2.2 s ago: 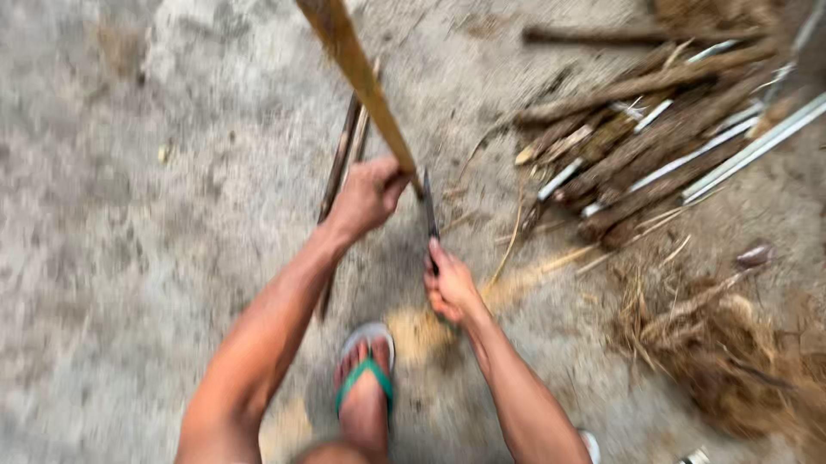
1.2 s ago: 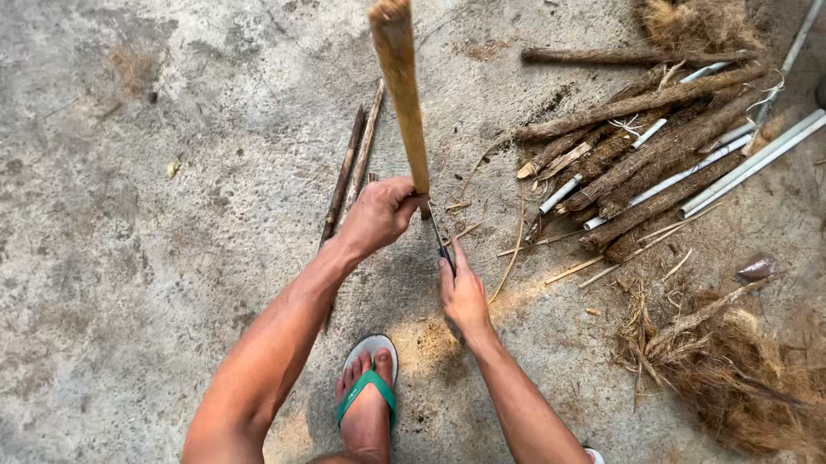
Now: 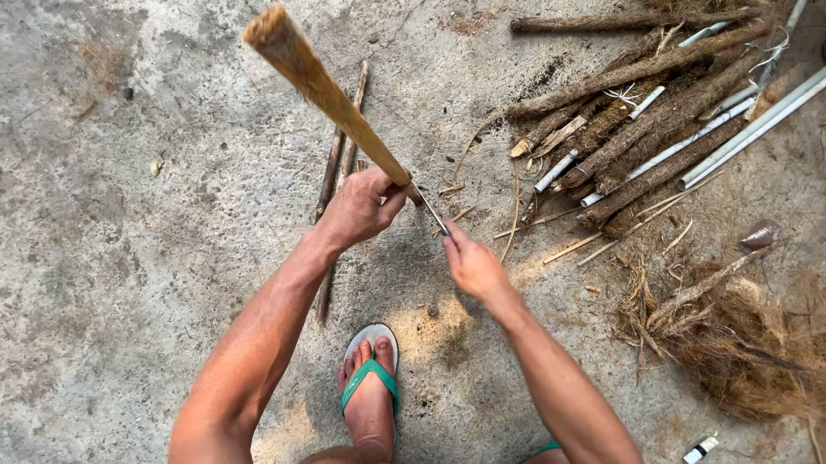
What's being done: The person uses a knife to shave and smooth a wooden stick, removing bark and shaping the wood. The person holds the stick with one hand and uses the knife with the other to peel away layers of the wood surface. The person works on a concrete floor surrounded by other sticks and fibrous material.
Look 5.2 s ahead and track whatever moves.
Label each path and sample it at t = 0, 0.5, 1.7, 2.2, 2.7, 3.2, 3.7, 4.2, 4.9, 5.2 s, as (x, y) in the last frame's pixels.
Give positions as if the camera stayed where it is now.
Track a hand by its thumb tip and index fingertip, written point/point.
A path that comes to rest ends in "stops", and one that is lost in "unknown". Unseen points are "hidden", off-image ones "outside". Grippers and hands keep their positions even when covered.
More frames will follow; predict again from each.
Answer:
flat yellowish wooden stick: (346, 116) (400, 94) (339, 114) (358, 140) (354, 143) (339, 138) (265, 156) (240, 196) (274, 184) (277, 174)
black-handled knife: (436, 218) (426, 228) (432, 217) (477, 223) (439, 206) (435, 224) (432, 234) (431, 233) (424, 243) (454, 228)
left hand: (405, 195)/(407, 190) (414, 182)/(412, 185) (404, 185)/(406, 179) (406, 197)/(410, 192) (405, 198)/(411, 195) (400, 195)/(406, 186) (385, 204)/(390, 195) (379, 217)/(384, 209) (393, 201)/(386, 201) (396, 199)/(388, 200)
right hand: (446, 242)/(448, 224) (429, 245)/(436, 220) (436, 254)/(440, 231) (453, 248)/(454, 222) (456, 229)/(451, 210) (448, 253)/(441, 237) (438, 254)/(441, 237) (435, 256)/(436, 238) (430, 258)/(433, 239) (443, 274)/(452, 249)

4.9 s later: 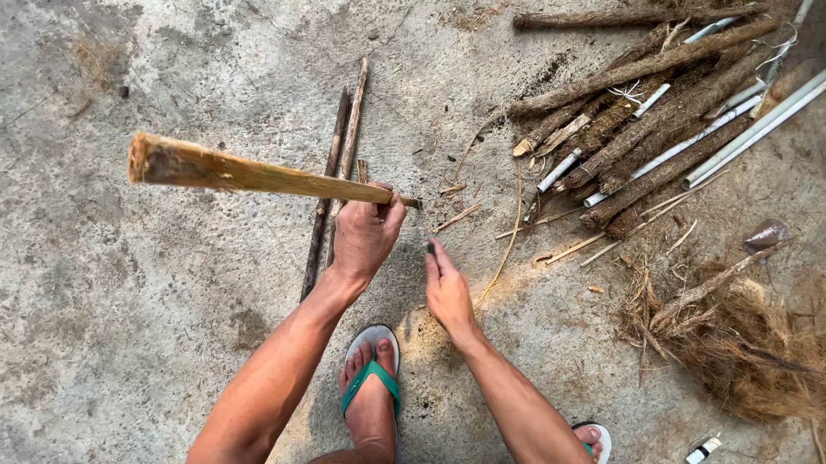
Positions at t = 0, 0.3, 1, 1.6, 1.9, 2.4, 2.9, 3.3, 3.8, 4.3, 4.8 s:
flat yellowish wooden stick: (277, 179) (281, 169) (300, 153) (314, 141) (316, 140) (315, 140) (334, 144) (374, 126) (436, 122) (461, 165) (493, 194)
black-handled knife: (429, 240) (459, 225) (428, 222) (451, 206) (427, 216) (432, 209) (435, 237) (447, 203) (515, 174) (523, 172) (533, 150)
left hand: (398, 197)/(391, 197) (402, 195)/(393, 196) (409, 194)/(402, 197) (410, 188)/(400, 188) (411, 187)/(399, 189) (408, 185)/(397, 184) (414, 191)/(402, 190) (422, 191)/(415, 187) (448, 218)/(443, 216) (434, 204)/(456, 214) (456, 241)/(472, 254)
right hand: (434, 255)/(437, 235) (448, 272)/(456, 246) (434, 245)/(429, 234) (452, 237)/(440, 218) (432, 242)/(423, 237) (438, 256)/(428, 256) (429, 256)/(429, 260) (449, 239)/(437, 261) (476, 213)/(478, 220) (510, 214)/(489, 210) (493, 187)/(488, 201)

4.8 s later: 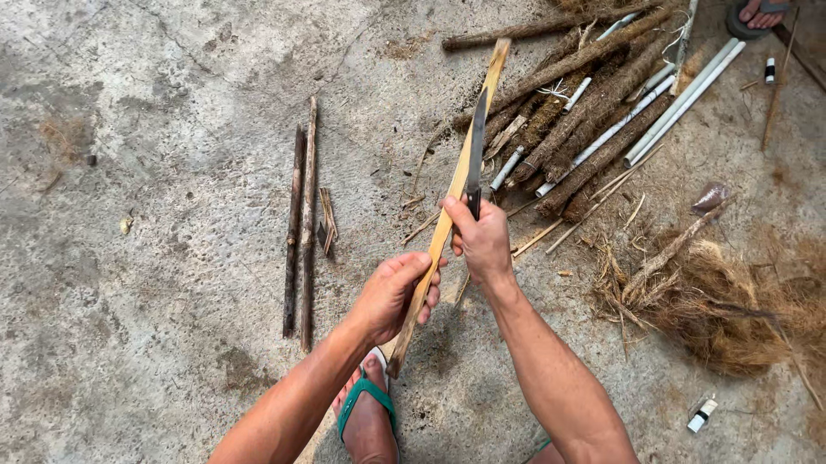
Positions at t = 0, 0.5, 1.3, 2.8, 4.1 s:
flat yellowish wooden stick: (450, 206) (439, 194) (432, 203) (429, 248) (409, 234)
black-handled knife: (476, 161) (432, 221) (411, 274) (442, 158) (497, 165)
left hand: (425, 255)/(443, 265) (411, 267)/(429, 276) (416, 275)/(417, 278) (414, 307)/(414, 318) (352, 336)/(359, 337)
right hand: (448, 200)/(447, 213) (452, 239)/(450, 239) (433, 258)/(446, 266) (473, 179)/(470, 189) (472, 183)/(464, 185)

